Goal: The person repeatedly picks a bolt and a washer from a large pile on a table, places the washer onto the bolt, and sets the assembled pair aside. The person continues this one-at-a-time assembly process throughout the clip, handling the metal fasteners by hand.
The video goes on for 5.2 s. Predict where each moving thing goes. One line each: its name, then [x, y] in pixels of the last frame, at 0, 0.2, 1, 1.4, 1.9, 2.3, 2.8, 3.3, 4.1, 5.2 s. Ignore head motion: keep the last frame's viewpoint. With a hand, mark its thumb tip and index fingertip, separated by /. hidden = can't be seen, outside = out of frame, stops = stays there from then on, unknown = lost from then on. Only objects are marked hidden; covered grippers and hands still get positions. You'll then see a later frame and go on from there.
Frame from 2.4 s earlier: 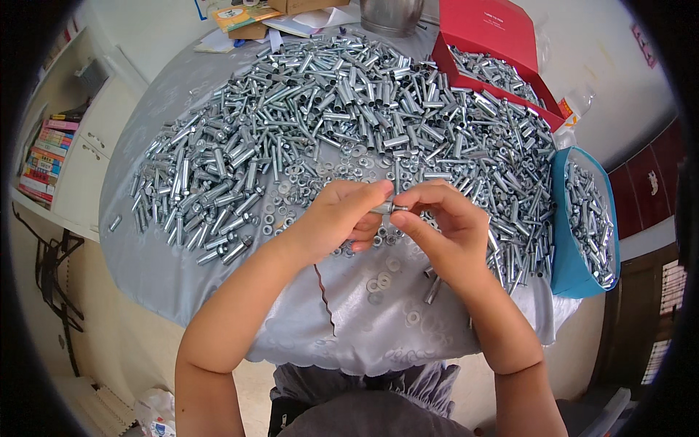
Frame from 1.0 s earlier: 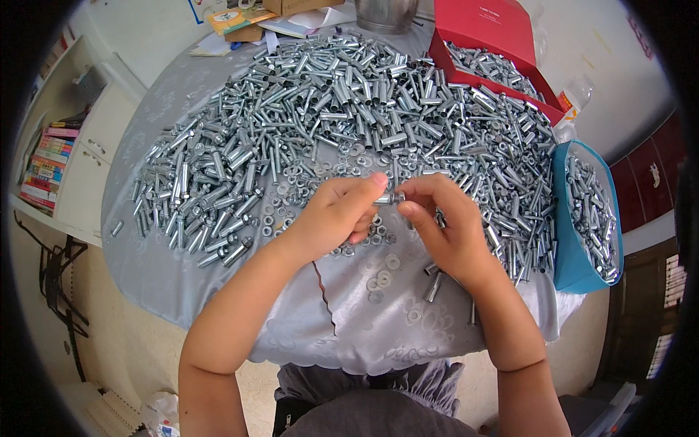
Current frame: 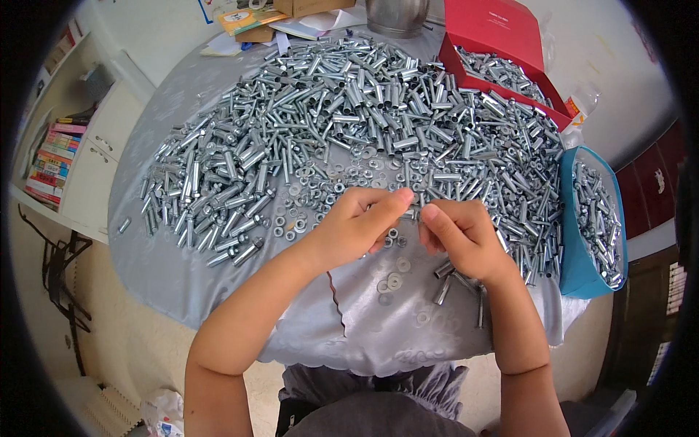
left hand: [403, 191]/[388, 234] [404, 192]/[392, 236] [410, 199]/[393, 236] [411, 203]/[407, 235] [410, 201]/[406, 229] [413, 201]/[413, 220] [170, 115]/[214, 118] [306, 115]/[313, 125] [346, 159]/[343, 130] [312, 149]/[334, 132]
right hand: [418, 227]/[430, 235] [418, 220]/[430, 236] [417, 218]/[424, 241] [410, 221]/[419, 241] [409, 226]/[416, 237] [420, 203]/[422, 242] [431, 189]/[430, 222] [457, 169]/[456, 193] [476, 154]/[477, 162] [466, 163]/[466, 172]

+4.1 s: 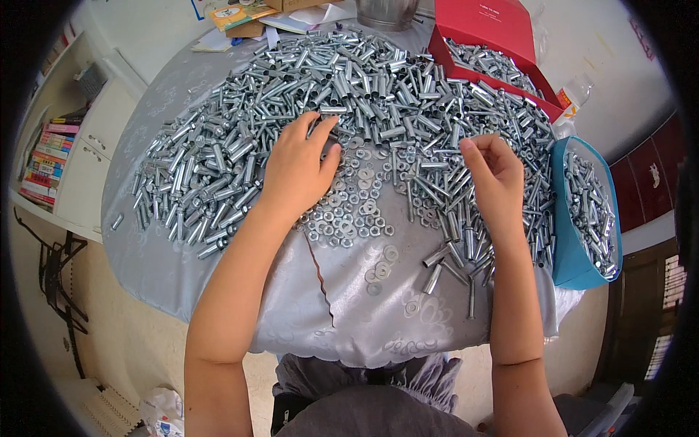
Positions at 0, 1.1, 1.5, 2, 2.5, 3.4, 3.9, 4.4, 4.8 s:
silver bolt: hidden hidden [327, 135] [311, 142] [359, 177] [361, 187] [362, 193] hidden hidden
silver metal sleeve: [435, 165] [435, 165] [433, 165] [435, 160] [400, 184] [392, 206] hidden hidden hidden
left hand: [334, 149]/[331, 121] [300, 139]/[322, 122] [337, 139]/[335, 120] [304, 121]/[312, 119] [369, 163]/[371, 161] [389, 170]/[406, 180] [397, 188]/[393, 192] [355, 147]/[348, 163] [354, 148]/[347, 166]
right hand: [465, 142]/[466, 150] [454, 151]/[454, 161] [442, 169]/[444, 156] [436, 166]/[440, 158] [404, 195]/[406, 181] [388, 213]/[384, 192] [402, 205]/[404, 190] [403, 242]/[398, 228] [400, 259]/[398, 244]

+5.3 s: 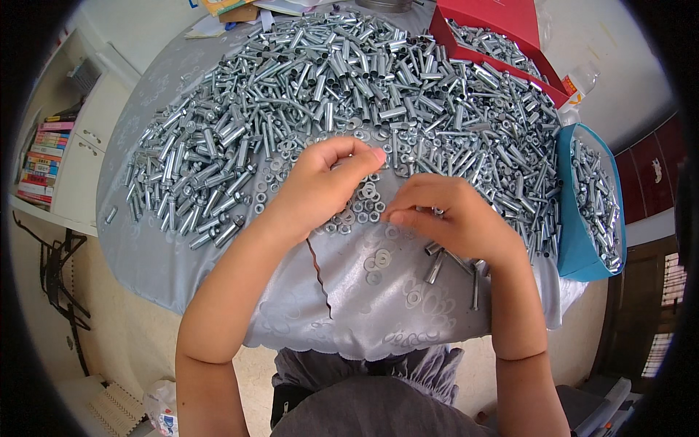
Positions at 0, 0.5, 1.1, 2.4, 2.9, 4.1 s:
flat metal washer: [384, 217] [396, 179] [394, 179] hidden hidden hidden
small lock washer: hidden hidden hidden hidden [365, 150] [396, 173]
left hand: [379, 155]/[375, 168] [386, 165]/[381, 180] [386, 163]/[382, 180] [312, 103]/[320, 121] [330, 104]/[335, 124] [382, 167]/[380, 179]
right hand: [402, 219]/[396, 212] [405, 187]/[404, 174] [403, 189]/[405, 175] [396, 164]/[387, 152] [376, 154]/[374, 147] [403, 180]/[403, 164]

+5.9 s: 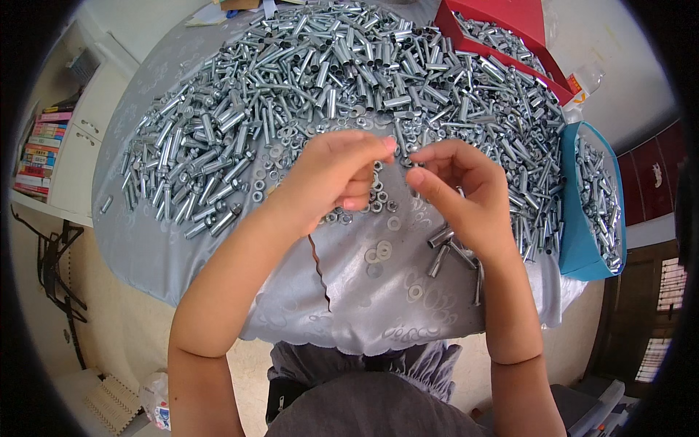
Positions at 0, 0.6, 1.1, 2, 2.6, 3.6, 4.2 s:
silver metal sleeve: hidden hidden [377, 168] [385, 172] [386, 179] [392, 183] [396, 192]
flat metal washer: hidden hidden [390, 166] [397, 170] [396, 180] [400, 184] [404, 193]
silver hex nut: hidden [395, 189] [398, 162] [408, 168] [403, 181] [409, 185] [411, 193]
left hand: [389, 142]/[384, 164] [376, 138]/[375, 157] [388, 151]/[375, 172] [383, 130]/[386, 158] [387, 148]/[383, 154] [392, 151]/[365, 189] [396, 157]/[373, 194]
right hand: [406, 185]/[414, 169] [406, 199]/[408, 182] [404, 175]/[404, 153] [408, 178]/[416, 167] [410, 176]/[402, 200] [401, 196]/[405, 207] [404, 199]/[411, 203]

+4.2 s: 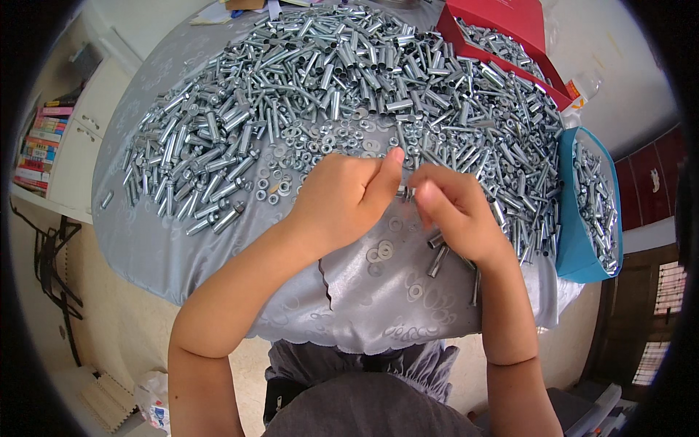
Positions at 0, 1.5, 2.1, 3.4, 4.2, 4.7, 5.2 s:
silver metal sleeve: [399, 192] [399, 198] [401, 198] [183, 92] hidden hidden hidden
silver bolt: hidden hidden hidden [421, 176] [409, 181] [403, 184] [395, 223]
left hand: [400, 158]/[376, 195] [405, 170]/[380, 201] [402, 167]/[380, 200] [178, 88]/[197, 86] [402, 193]/[417, 184] [392, 185]/[404, 175] [403, 183]/[404, 175]
right hand: [406, 199]/[412, 204] [403, 208]/[404, 201] [399, 206]/[409, 208] [460, 147]/[441, 187] [487, 126]/[471, 156] [465, 203]/[483, 200] [443, 217]/[458, 210]

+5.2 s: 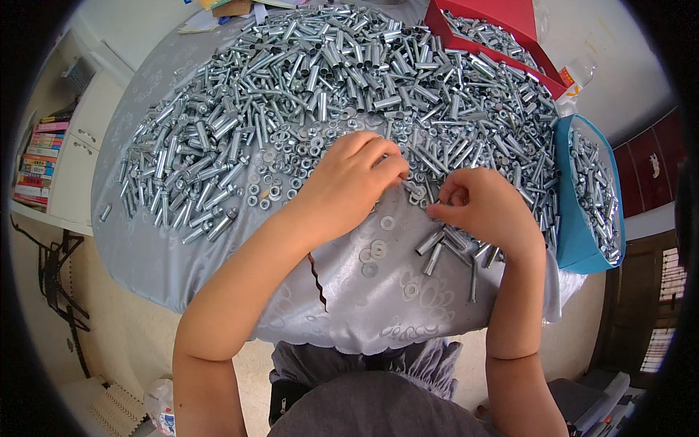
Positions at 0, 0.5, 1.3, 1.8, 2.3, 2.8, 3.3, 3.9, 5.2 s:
silver bolt: [386, 223] [378, 265] [374, 214] [371, 179] [379, 152] hidden hidden hidden hidden
silver metal sleeve: hidden [437, 169] [430, 157] [414, 147] [407, 154] [379, 175] [380, 194] hidden [371, 159]
left hand: [394, 181]/[395, 173] [389, 228]/[365, 200] [384, 237]/[389, 225] [373, 155]/[376, 140] [373, 162]/[385, 148] [356, 143]/[361, 143] [383, 141]/[397, 183] [407, 165]/[396, 215] [364, 129]/[346, 181]
right hand: [437, 213]/[452, 206] [442, 156]/[448, 156] [445, 142]/[441, 142] [435, 142]/[422, 141] [426, 154]/[414, 142] [394, 186]/[386, 165] [376, 207]/[376, 187] [398, 197]/[417, 184] [413, 179]/[414, 168]

